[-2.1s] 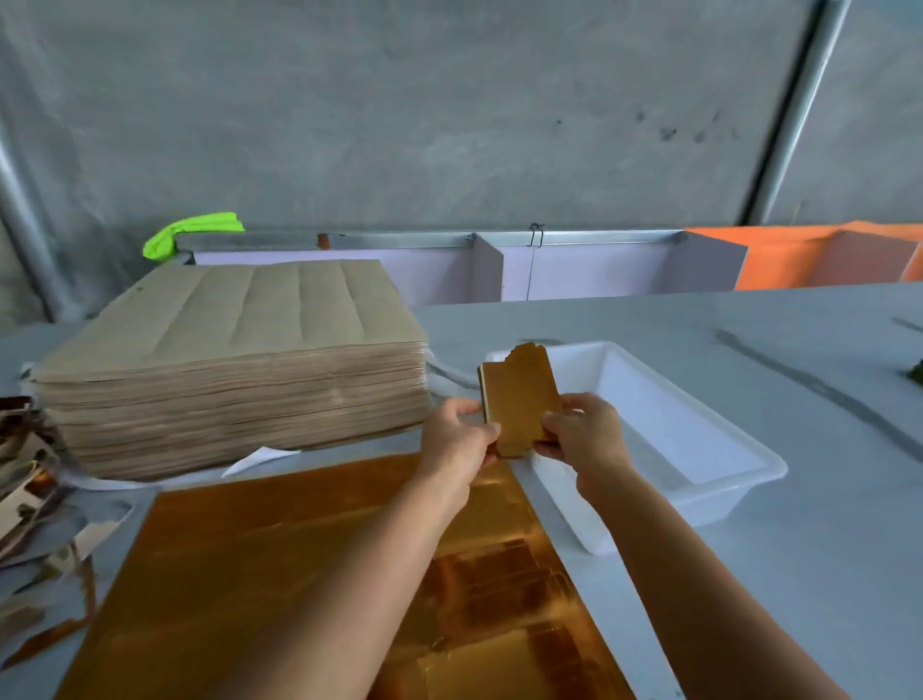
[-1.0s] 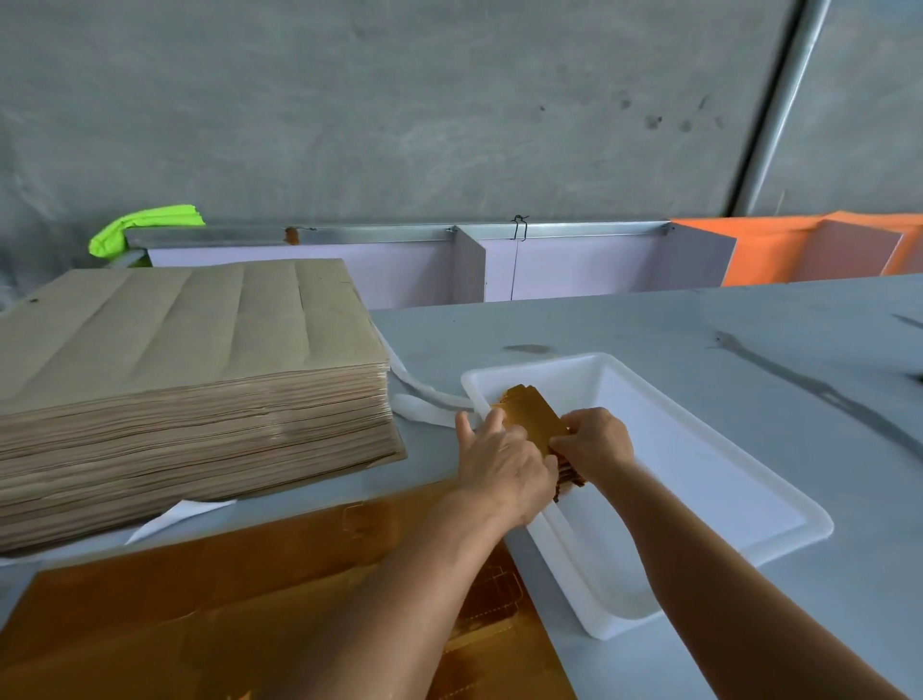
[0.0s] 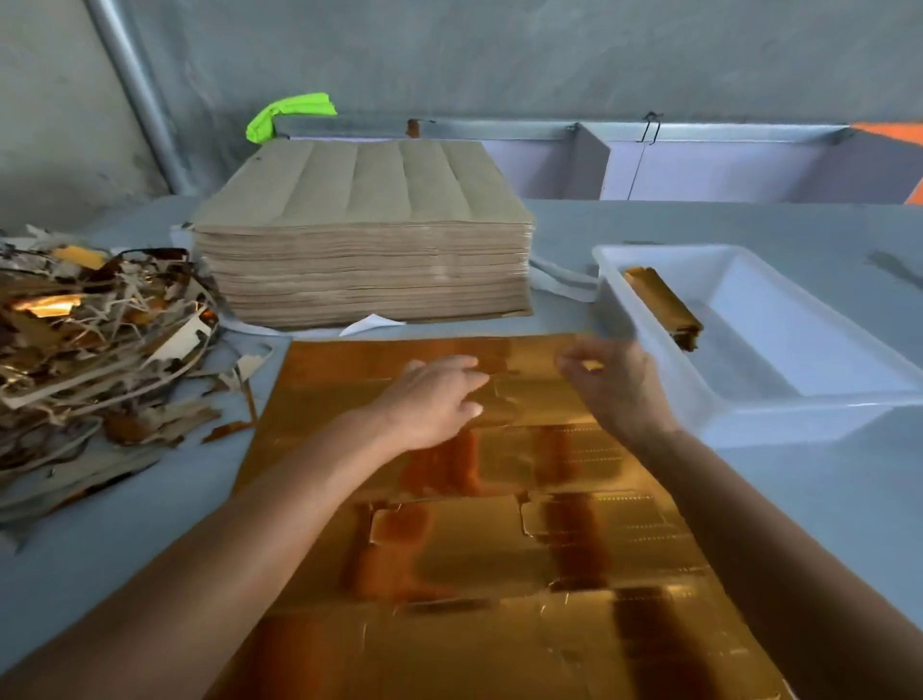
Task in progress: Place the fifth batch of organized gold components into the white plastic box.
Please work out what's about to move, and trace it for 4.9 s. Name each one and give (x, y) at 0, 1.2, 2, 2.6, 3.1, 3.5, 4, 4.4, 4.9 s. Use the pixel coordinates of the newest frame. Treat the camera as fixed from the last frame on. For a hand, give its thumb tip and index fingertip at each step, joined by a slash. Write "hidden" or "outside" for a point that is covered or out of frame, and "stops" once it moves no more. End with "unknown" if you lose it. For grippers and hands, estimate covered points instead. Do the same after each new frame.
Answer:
gold die-cut cardboard sheet: (469, 498) (443, 508) (454, 493) (430, 501) (421, 512) (406, 524) (405, 517) (408, 525) (406, 517)
left hand: (481, 403)/(491, 364) (410, 519)/(431, 465) (410, 527)/(434, 466) (597, 544)/(566, 447) (706, 583)/(628, 462) (571, 501)/(593, 487) (582, 492)/(588, 520) (607, 529)/(604, 535) (581, 482)/(592, 507)
right hand: (562, 352)/(558, 350) (642, 537)/(664, 513) (683, 516)/(677, 513) (621, 441)/(636, 464) (612, 417)/(589, 454) (570, 480)/(561, 432) (565, 551)/(600, 461) (574, 549)/(605, 448) (551, 528)/(634, 424)

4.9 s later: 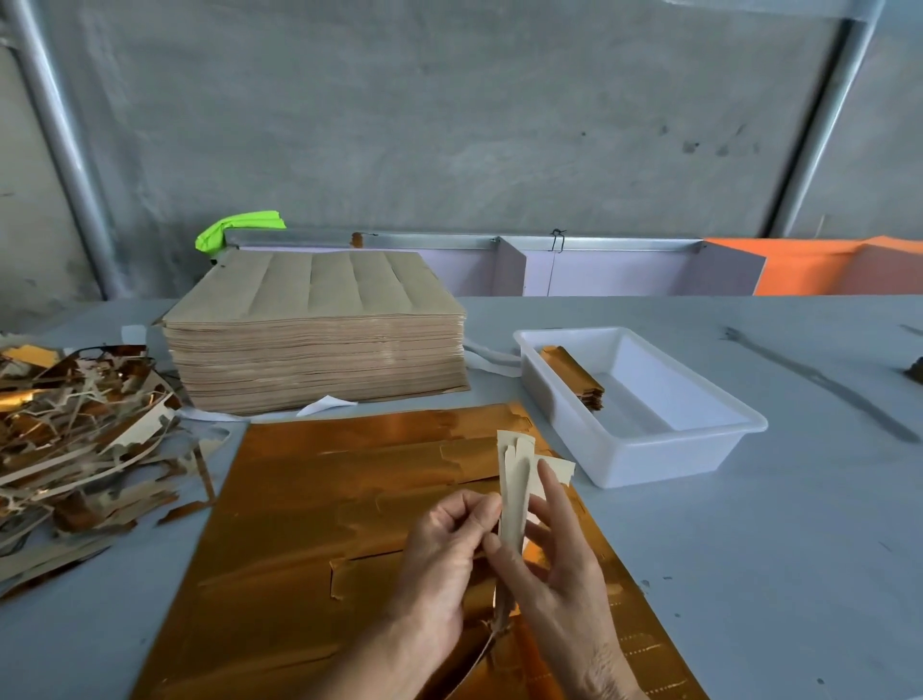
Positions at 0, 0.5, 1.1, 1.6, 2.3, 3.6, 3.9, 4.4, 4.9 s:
gold die-cut cardboard sheet: (368, 548) (363, 544) (352, 547) (365, 549) (389, 554) (364, 538) (361, 541) (366, 556) (354, 547)
fanned bunch of gold cutouts: hidden hidden hidden (547, 538) (633, 549) (532, 487) (535, 496) (595, 513) (583, 511)
left hand: (507, 502)/(517, 521) (497, 498)/(509, 514) (493, 464)/(509, 471) (522, 482)/(530, 479) (387, 461)/(399, 466) (526, 428)/(486, 459) (509, 452)/(506, 465) (383, 414)/(386, 421) (513, 449)/(462, 409)
right hand: (485, 535)/(540, 451) (490, 532)/(512, 467) (479, 489)/(508, 459) (559, 501)/(537, 520) (672, 545)/(641, 555) (528, 486)/(518, 488) (547, 476)/(539, 481) (622, 509)/(613, 502) (608, 492)/(599, 495)

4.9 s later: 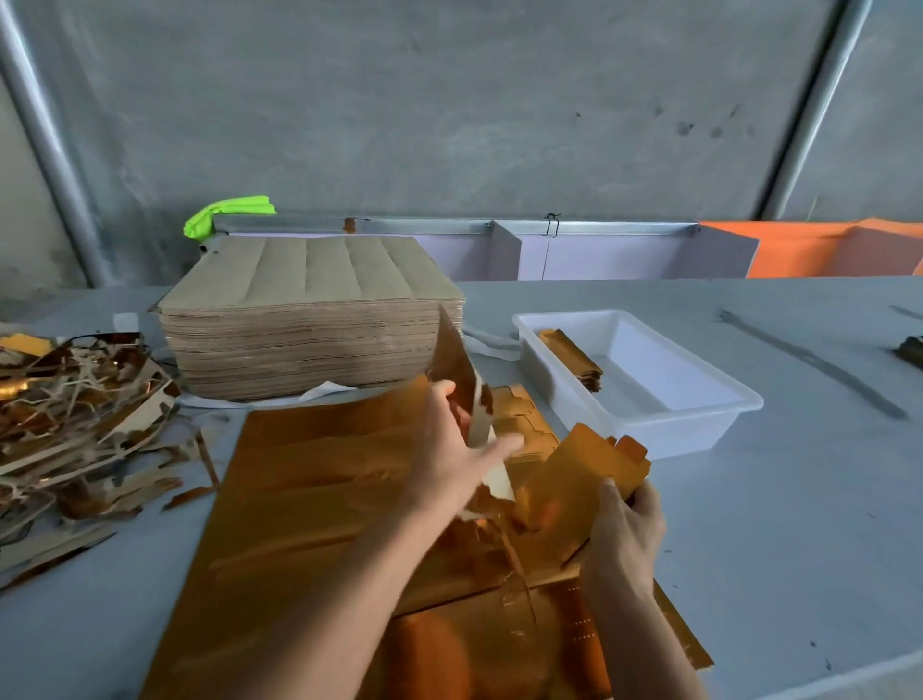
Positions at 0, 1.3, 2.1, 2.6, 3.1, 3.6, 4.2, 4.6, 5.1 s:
gold die-cut cardboard sheet: (361, 527) (357, 510) (362, 517) (369, 527) (366, 507) (358, 516) (355, 510) (362, 520) (375, 524)
fanned bunch of gold cutouts: (584, 488) (515, 435) (620, 445) (609, 458) (558, 423) (573, 426) (625, 422) (629, 417) (627, 390)
left hand: (516, 429)/(464, 391) (476, 400)/(490, 399) (388, 407)/(389, 415) (427, 416)/(416, 400) (500, 392)/(505, 390) (486, 408)/(490, 420) (448, 393)/(454, 395) (438, 371)/(448, 367) (567, 448)/(533, 464)
right hand: (608, 469)/(600, 472) (501, 446)/(507, 408) (661, 442)/(645, 446) (640, 442)/(626, 448) (567, 396)/(548, 402) (609, 386)/(594, 395) (638, 405)/(663, 400) (642, 397)/(667, 388) (648, 372)/(660, 368)

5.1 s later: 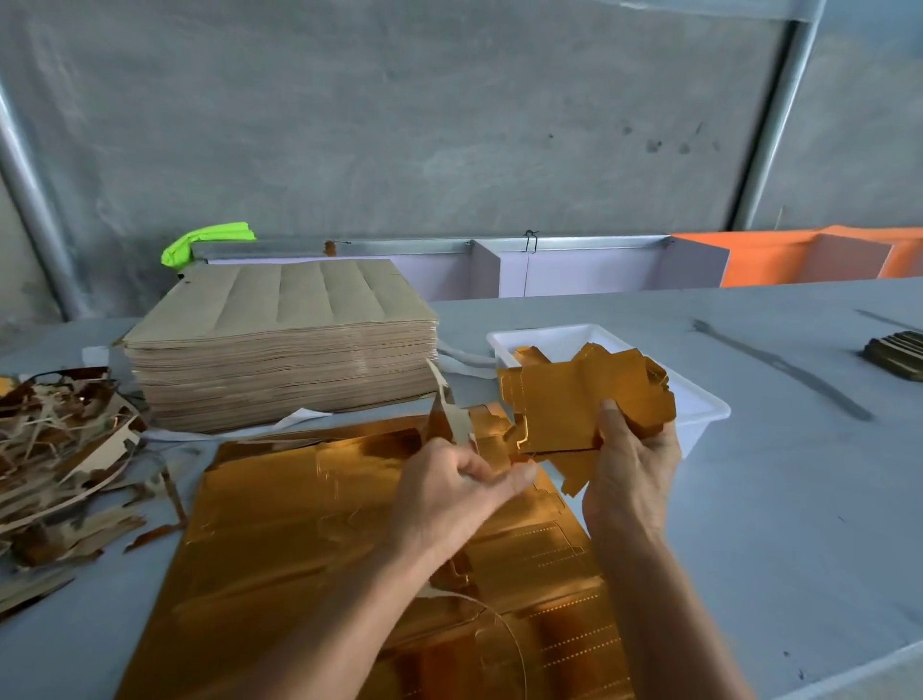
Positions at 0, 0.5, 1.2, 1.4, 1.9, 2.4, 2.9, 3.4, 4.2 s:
gold die-cut cardboard sheet: (339, 556) (332, 553) (324, 551) (327, 554) (307, 550) (305, 545) (324, 504) (319, 552) (310, 548)
fanned bunch of gold cutouts: (588, 407) (615, 420) (647, 439) (564, 451) (489, 435) (468, 445) (587, 441) (564, 430) (566, 421)
left hand: (532, 468)/(500, 486) (480, 469)/(478, 478) (477, 486)/(484, 493) (456, 473)/(456, 435) (427, 500)/(438, 427) (411, 443)/(402, 434) (314, 462)/(324, 469) (395, 457)/(387, 477) (405, 449)/(408, 448)
right hand: (609, 389)/(618, 384) (642, 402)/(659, 389) (689, 425)/(703, 367) (565, 439)/(555, 365) (503, 452)/(486, 426) (467, 445)/(462, 446) (613, 444)/(604, 444) (588, 418)/(578, 431) (587, 393)/(581, 418)

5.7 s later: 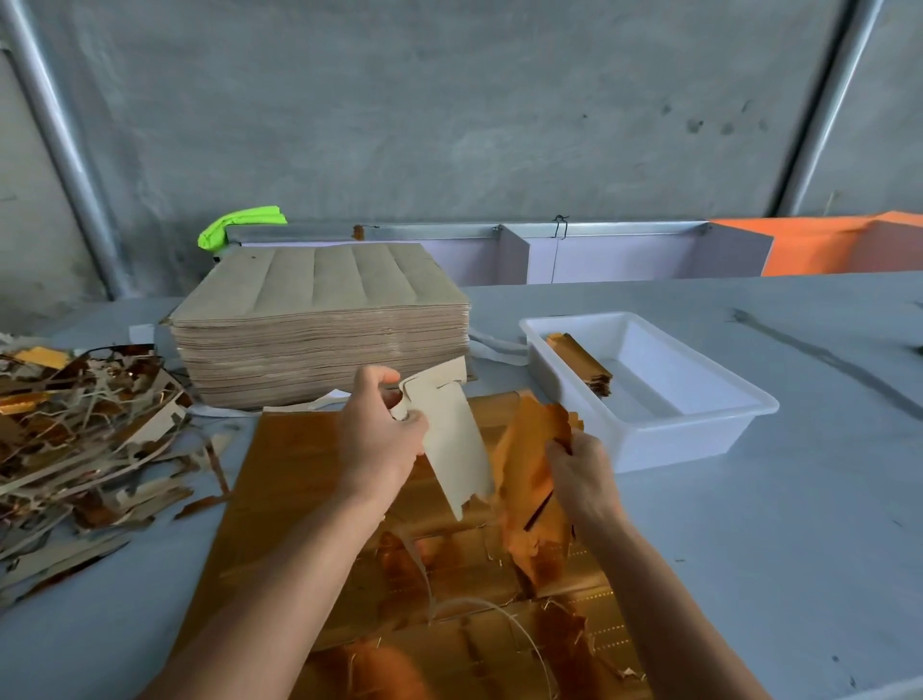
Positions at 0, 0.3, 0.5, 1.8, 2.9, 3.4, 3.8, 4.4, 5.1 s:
gold die-cut cardboard sheet: (346, 527) (348, 524) (347, 523) (334, 538) (345, 569) (351, 567) (347, 547) (335, 574) (351, 563)
fanned bunch of gold cutouts: (537, 476) (499, 442) (498, 441) (562, 475) (570, 491) (625, 523) (550, 532) (498, 640) (557, 479)
left hand: (422, 410)/(401, 376) (457, 430)/(450, 400) (476, 429)/(475, 410) (458, 442)/(428, 373) (526, 483)/(516, 449) (509, 583)/(512, 597) (423, 415)/(446, 445) (497, 499)/(527, 498) (514, 531)/(492, 491)
right hand: (550, 439)/(543, 459) (489, 432)/(476, 458) (472, 453)/(461, 455) (573, 445)/(579, 421) (567, 478)/(563, 467) (626, 495)/(634, 482) (563, 522)/(534, 451) (492, 520)/(466, 563) (542, 489)/(531, 537)

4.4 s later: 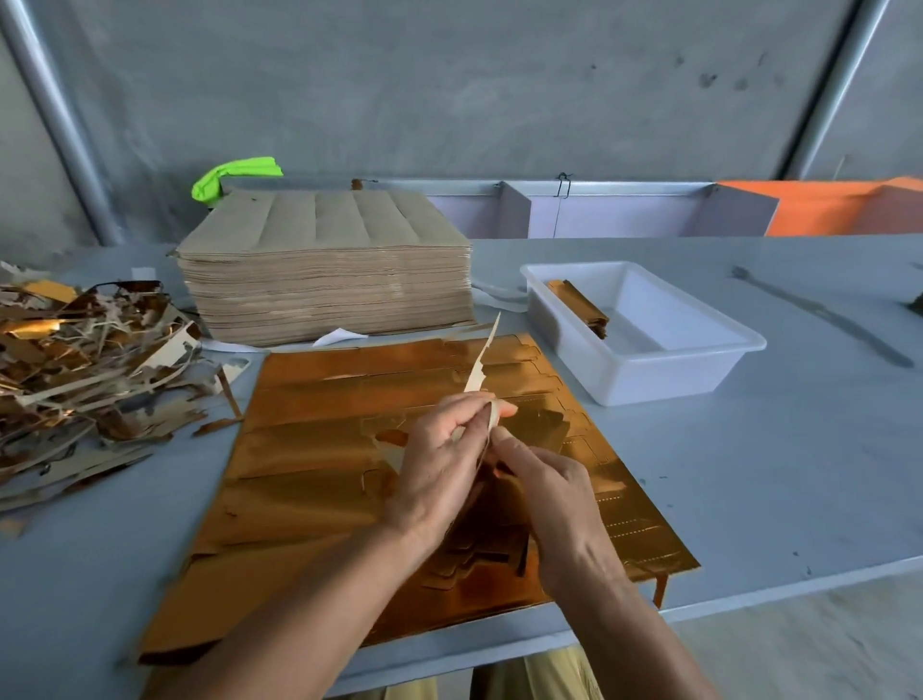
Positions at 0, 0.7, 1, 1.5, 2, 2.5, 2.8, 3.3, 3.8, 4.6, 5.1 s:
gold die-cut cardboard sheet: (346, 469) (360, 465) (370, 468) (370, 463) (379, 467) (380, 467) (378, 436) (378, 404) (362, 407) (378, 446) (367, 451)
fanned bunch of gold cutouts: (495, 520) (551, 393) (564, 402) (542, 414) (558, 424) (587, 421) (578, 396) (567, 412) (634, 420) (516, 369) (601, 378)
left hand: (496, 404)/(523, 404) (510, 433)/(490, 404) (474, 396)/(448, 404) (487, 435)/(459, 411) (452, 481)/(434, 431) (482, 450)/(466, 423) (560, 557)/(497, 506) (456, 443)/(461, 430) (389, 465)/(401, 467) (444, 366)/(464, 373) (383, 379)/(395, 402)
right hand: (491, 421)/(466, 458) (537, 402)/(526, 444) (563, 370)/(527, 408) (529, 406)/(534, 404) (572, 400)/(575, 406) (599, 399)/(594, 405) (585, 384)/(570, 379) (583, 401)/(575, 412) (675, 415)/(654, 419) (477, 406)/(490, 368) (623, 393)/(607, 403)

